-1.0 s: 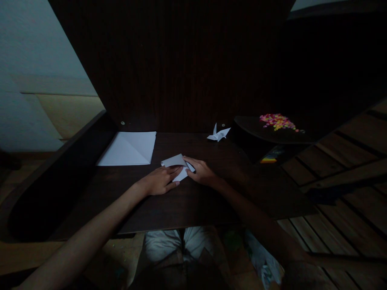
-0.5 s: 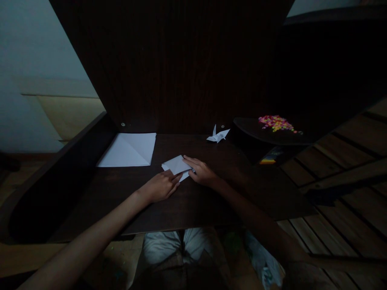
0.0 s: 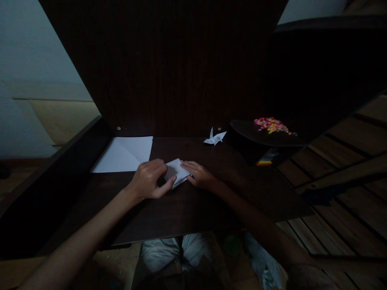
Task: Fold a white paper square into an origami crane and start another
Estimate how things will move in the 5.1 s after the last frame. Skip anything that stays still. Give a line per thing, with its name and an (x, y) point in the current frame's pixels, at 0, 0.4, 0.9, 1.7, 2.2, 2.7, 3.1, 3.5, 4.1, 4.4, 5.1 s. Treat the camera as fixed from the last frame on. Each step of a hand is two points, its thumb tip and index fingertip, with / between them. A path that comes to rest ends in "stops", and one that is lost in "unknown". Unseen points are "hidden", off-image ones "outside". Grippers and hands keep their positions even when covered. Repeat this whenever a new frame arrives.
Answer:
left hand: (175, 177)/(167, 178) (182, 185)/(181, 162) (182, 185)/(182, 162) (184, 187)/(185, 166) (183, 185)/(185, 165) (178, 176)/(184, 166) (179, 178)/(183, 165) (178, 186)/(183, 165) (181, 183)/(184, 164) (181, 183)/(184, 163) (177, 174)/(174, 162)
right hand: (187, 176)/(178, 166) (186, 177)/(178, 166) (187, 179)/(179, 166) (191, 185)/(184, 171) (196, 190)/(188, 179) (190, 180)/(190, 182) (181, 177)/(179, 170) (180, 187)/(181, 170) (182, 182)/(181, 170) (180, 178)/(179, 167) (185, 177)/(186, 175)

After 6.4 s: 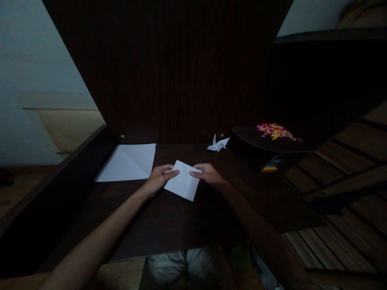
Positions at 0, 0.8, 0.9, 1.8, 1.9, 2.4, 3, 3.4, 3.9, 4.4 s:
small folded white paper square: (183, 180) (183, 189) (184, 188) (180, 173) (180, 173) (179, 171) (183, 167) (185, 170) (185, 171) (182, 179)
left hand: (181, 172)/(180, 171) (180, 170)/(180, 180) (178, 168)/(179, 177) (180, 172)/(180, 171) (180, 172)/(180, 171) (179, 170)/(179, 170) (180, 173)/(182, 173) (171, 176)/(181, 164) (179, 173)/(170, 157) (183, 177)/(180, 174)
right hand: (189, 175)/(189, 174) (186, 175)/(188, 180) (187, 174)/(188, 177) (185, 175)/(183, 173) (185, 173)/(183, 175) (185, 176)/(188, 174) (192, 167)/(194, 174) (196, 165)/(190, 168) (191, 171)/(192, 170) (188, 179)/(189, 176)

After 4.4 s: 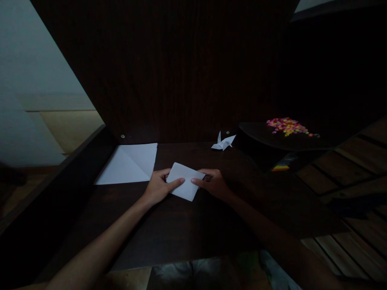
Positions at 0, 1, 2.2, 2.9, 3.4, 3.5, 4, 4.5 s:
small folded white paper square: (184, 181) (187, 173) (189, 170) (191, 179) (189, 184) stops
left hand: (186, 180)/(183, 176) (179, 175)/(176, 183) (181, 177)/(176, 190) (179, 174)/(179, 165) (182, 187)/(188, 179) (186, 193)/(189, 179) (185, 190)/(189, 179) (180, 179)/(181, 173)
right hand: (192, 181)/(192, 178) (198, 170)/(201, 172) (203, 162)/(205, 170) (196, 170)/(194, 168) (194, 179)/(187, 174) (195, 179)/(187, 173) (198, 177)/(200, 178) (195, 179)/(193, 169)

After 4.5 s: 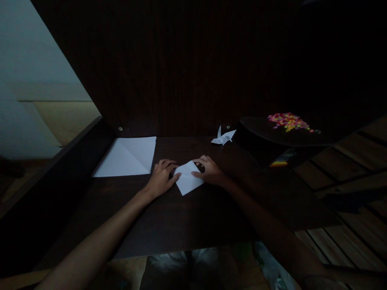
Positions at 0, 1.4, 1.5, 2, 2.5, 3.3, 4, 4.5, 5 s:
left hand: (179, 174)/(179, 168) (180, 173)/(185, 169) (180, 175)/(185, 169) (176, 173)/(183, 167) (176, 176)/(186, 167) (179, 173)/(182, 170) (181, 182)/(184, 170) (182, 181)/(184, 167) (183, 178)/(187, 163)
right hand: (193, 173)/(192, 164) (196, 173)/(188, 171) (196, 174)/(187, 172) (188, 183)/(181, 180) (188, 183)/(182, 180) (189, 185)/(185, 185) (192, 183)/(183, 170) stops

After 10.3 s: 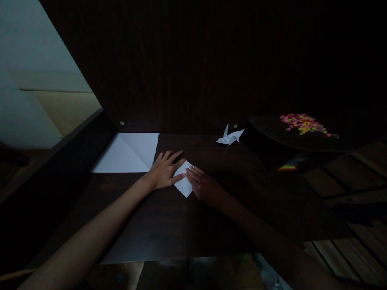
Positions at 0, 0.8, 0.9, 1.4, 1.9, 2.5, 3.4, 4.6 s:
left hand: (186, 176)/(186, 160) (185, 176)/(187, 161) (185, 176)/(187, 160) (186, 177)/(191, 164) (185, 177)/(193, 168) stops
right hand: (193, 184)/(183, 175) (194, 184)/(183, 176) (194, 184)/(184, 176) (193, 187)/(184, 176) (194, 184)/(185, 177) (194, 185)/(187, 176) (193, 187)/(187, 179) (196, 186)/(191, 180)

